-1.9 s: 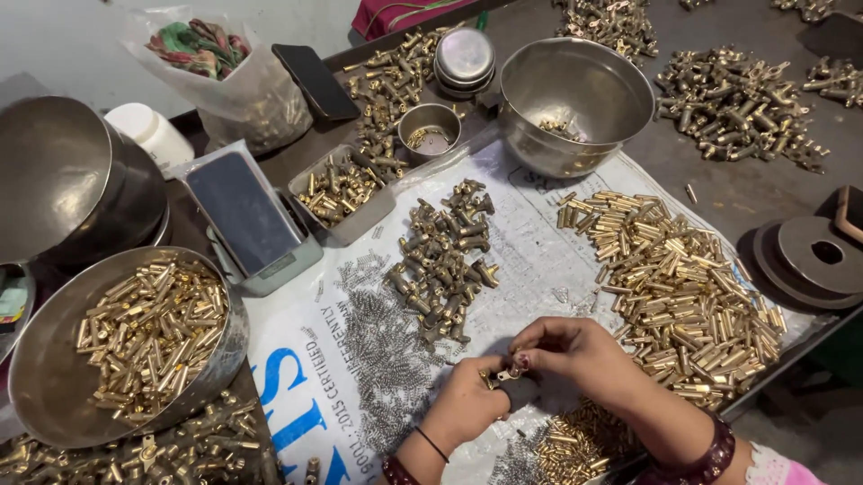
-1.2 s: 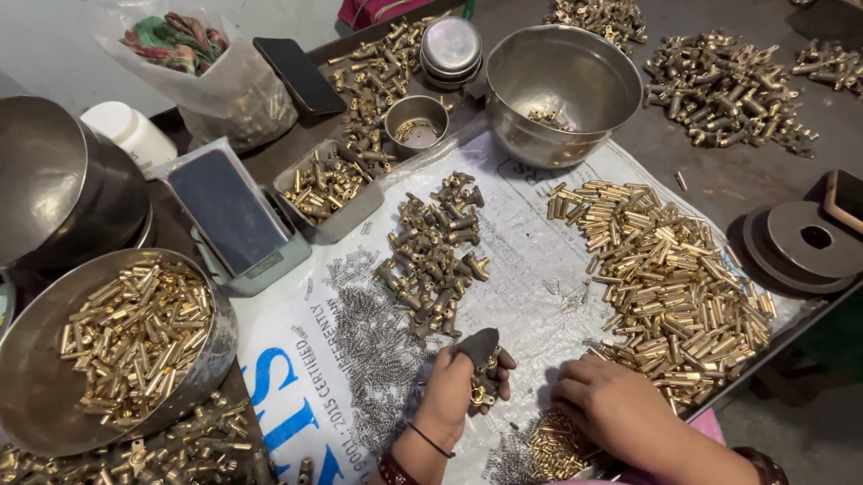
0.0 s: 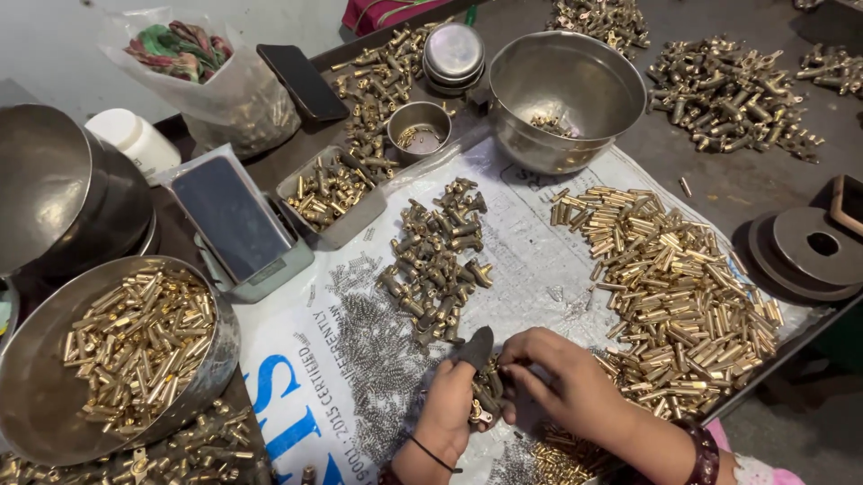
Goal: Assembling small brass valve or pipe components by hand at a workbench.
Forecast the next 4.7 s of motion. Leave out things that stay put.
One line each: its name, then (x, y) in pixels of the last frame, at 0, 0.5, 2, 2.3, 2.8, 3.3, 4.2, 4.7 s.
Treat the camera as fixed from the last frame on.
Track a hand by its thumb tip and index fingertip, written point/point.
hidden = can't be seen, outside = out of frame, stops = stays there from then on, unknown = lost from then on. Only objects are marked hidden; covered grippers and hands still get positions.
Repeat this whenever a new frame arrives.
handful of brass valve bodies: (485, 397) (489, 399) (471, 391) (475, 397) (492, 370) (504, 386) (495, 369) (504, 384)
brass pin: hidden hidden hidden hidden hidden hidden (518, 342) (514, 372)
left hand: (479, 349)/(499, 364) (483, 353)/(504, 366) (461, 350)/(478, 333) (467, 359)/(480, 331) (505, 379)/(513, 354) (521, 401)/(526, 377) (504, 385)/(514, 363) (525, 397)/(529, 379)
right hand: (512, 373)/(512, 360) (508, 376)/(511, 366) (509, 451)/(505, 433) (515, 463)/(507, 444) (546, 365)/(540, 346) (526, 376)/(520, 360) (528, 347)/(515, 327) (522, 362)/(521, 359)

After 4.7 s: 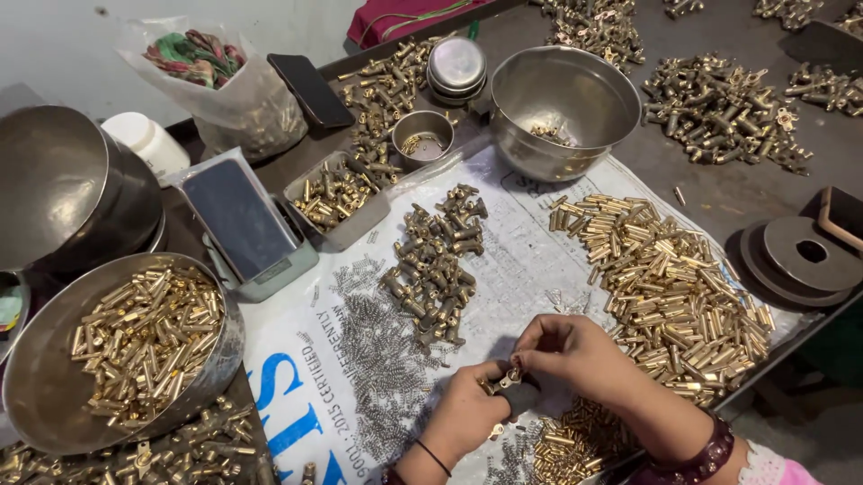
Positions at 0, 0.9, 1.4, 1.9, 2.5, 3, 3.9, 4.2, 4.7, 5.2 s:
handful of brass valve bodies: (504, 383) (493, 406) (488, 399) (480, 404) (487, 409) hidden hidden hidden hidden hidden
handful of brass valve bodies: hidden hidden hidden hidden hidden hidden (453, 351) (444, 350) (496, 364) (499, 372)
left hand: (525, 395)/(528, 378) (500, 368)/(517, 379) (485, 344)/(509, 376) (472, 356)/(489, 355) (491, 359)/(509, 375) (248, 438)/(220, 403) (466, 375)/(461, 340) (454, 368)/(446, 327) (500, 390)/(509, 355) (511, 391)/(517, 371)
right hand: (522, 360)/(522, 356) (532, 369)/(526, 346) (564, 388)/(557, 371) (508, 389)/(504, 369) (515, 386)/(520, 373) (556, 361)/(553, 355) (494, 334)/(486, 324) (491, 359)/(482, 342) (537, 353)/(528, 346) (530, 362)/(520, 354)

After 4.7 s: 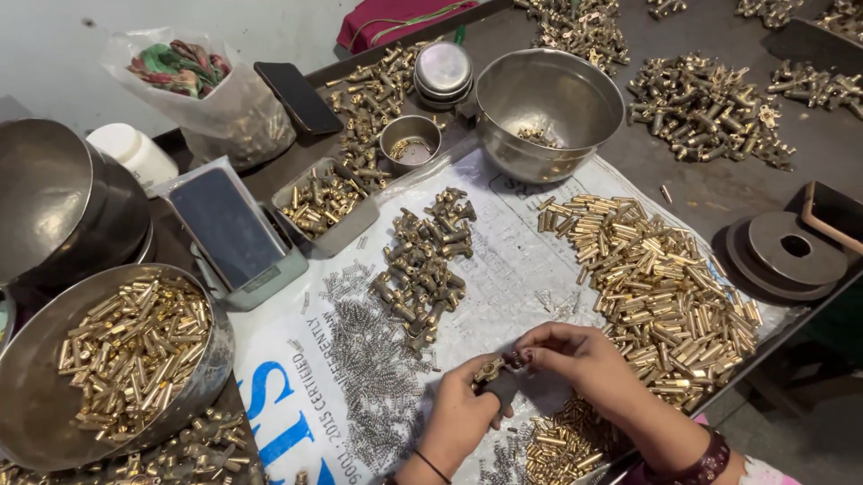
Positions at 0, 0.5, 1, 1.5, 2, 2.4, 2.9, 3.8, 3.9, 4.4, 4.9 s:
handful of brass valve bodies: (491, 369) (494, 378) (491, 379) (493, 375) (498, 387) (487, 412) (488, 397) (481, 401) (482, 404) (487, 394) (497, 407)
brass pin: hidden hidden hidden (511, 329) (503, 369) hidden hidden hidden hidden hidden hidden
left hand: (495, 396)/(504, 361) (506, 396)/(512, 376) (504, 401)/(519, 377) (508, 395)/(517, 374) (513, 404)/(515, 387) (505, 395)/(515, 407) (488, 371)/(507, 398) (472, 365)/(492, 377) (473, 366)/(495, 378) (474, 364)/(502, 397) (509, 404)/(520, 401)
right hand: (530, 358)/(521, 351) (522, 367)/(512, 359) (585, 283)/(576, 268) (526, 333)/(511, 321) (514, 374)/(500, 343) (517, 391)/(489, 350) (552, 312)/(557, 303) (499, 393)/(502, 376) (500, 393)/(502, 377) (499, 352)/(502, 340) (474, 333)/(471, 323)

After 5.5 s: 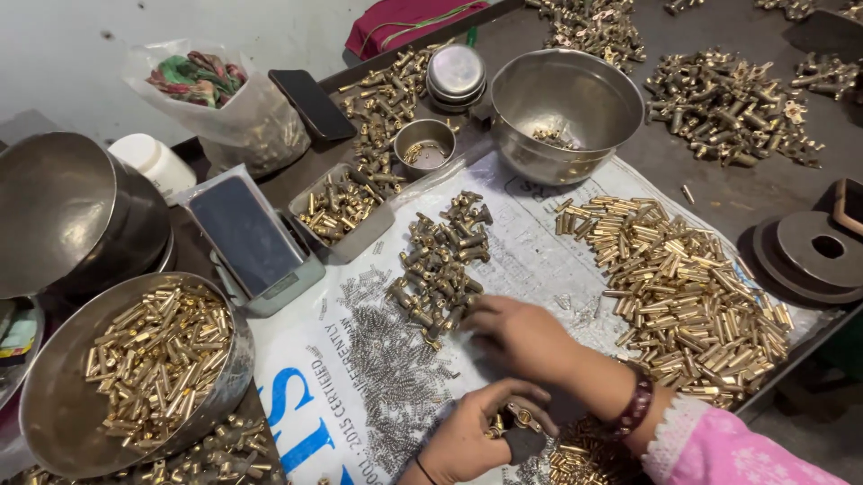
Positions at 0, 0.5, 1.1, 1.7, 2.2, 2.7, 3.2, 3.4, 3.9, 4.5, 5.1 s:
handful of brass valve bodies: (510, 418) (501, 420) (498, 398) (499, 386) (506, 388) (509, 387) (499, 420) (500, 408) (497, 404) (492, 409) (502, 423)
left hand: (536, 440)/(545, 409) (528, 435)/(537, 420) (514, 414)/(526, 396) (528, 398)/(530, 384) (513, 408)/(525, 380) (514, 411)/(527, 384) (511, 395)/(524, 399) (507, 364)/(525, 397) (494, 360)/(517, 390) (483, 368)/(504, 384) (515, 384)/(531, 404)
right hand: (476, 350)/(462, 336) (503, 357)/(500, 343) (515, 399)/(517, 387) (604, 296)/(604, 282) (529, 359)/(518, 351) (535, 357)/(522, 347) (525, 394)/(520, 371) (561, 388)/(556, 378) (549, 433)/(550, 418) (513, 392)/(517, 381) (489, 302)/(485, 283)

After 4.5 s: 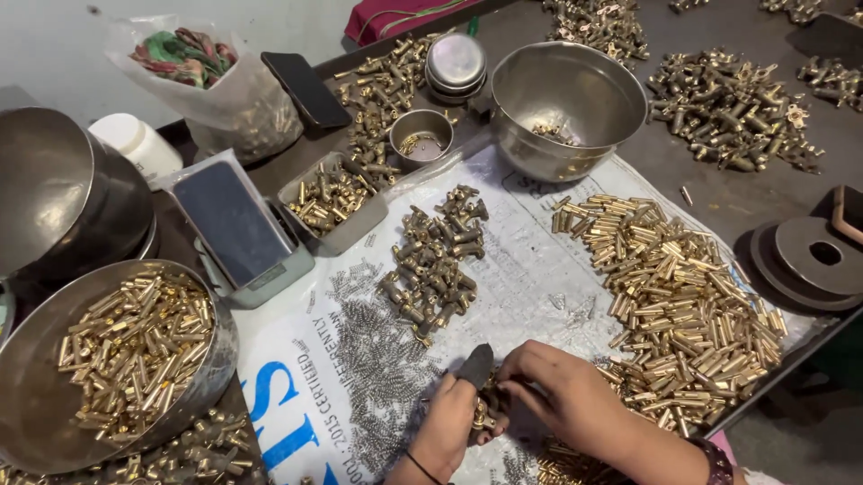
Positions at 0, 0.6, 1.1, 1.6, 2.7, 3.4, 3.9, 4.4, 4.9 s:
handful of brass valve bodies: (485, 406) (495, 421) (479, 378) (481, 372) (499, 376) (500, 380) (497, 378) (488, 424) (486, 411)
left hand: (478, 365)/(498, 381) (509, 382)/(525, 402) (493, 374)/(494, 350) (504, 374)/(500, 361) (518, 383)/(526, 368) (511, 389)/(524, 374) (505, 392)/(512, 369) (506, 390)/(518, 395) (493, 372)/(511, 392)
right hand: (508, 390)/(512, 379) (487, 298)/(483, 279) (505, 337)/(500, 319) (537, 432)/(523, 411) (562, 293)/(560, 278) (595, 252)/(598, 246) (525, 354)/(516, 349) (525, 396)/(512, 372) (593, 353)/(574, 332)

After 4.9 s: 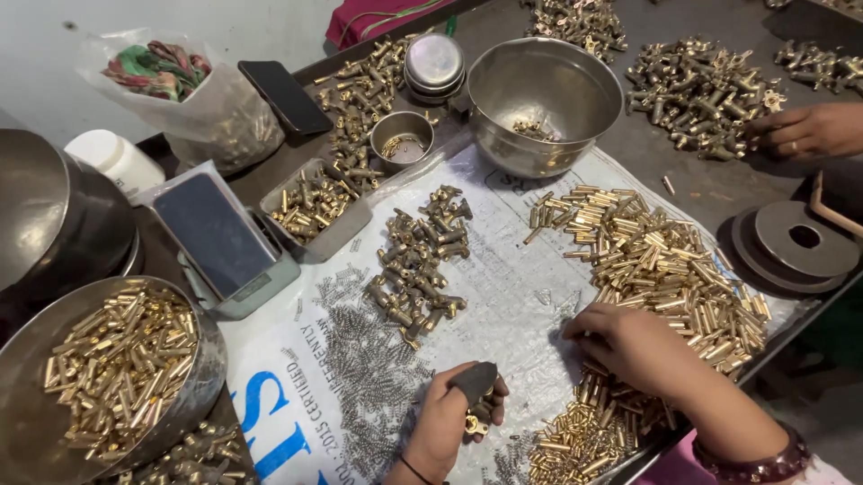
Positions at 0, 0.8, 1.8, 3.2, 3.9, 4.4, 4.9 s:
handful of brass valve bodies: (480, 411) (475, 400) (473, 410) (476, 377) (473, 385) (486, 385) (479, 386)
left hand: (486, 372)/(505, 391) (464, 350)/(494, 379) (470, 362)/(491, 372) (484, 389)/(489, 358) (488, 393)/(479, 371) (501, 406)/(510, 386) (490, 406)/(507, 383)
right hand: (585, 349)/(565, 329) (535, 426)/(536, 407) (495, 390)/(500, 376) (531, 433)/(525, 414) (537, 385)/(521, 363) (534, 367)/(519, 338) (520, 387)/(505, 371)

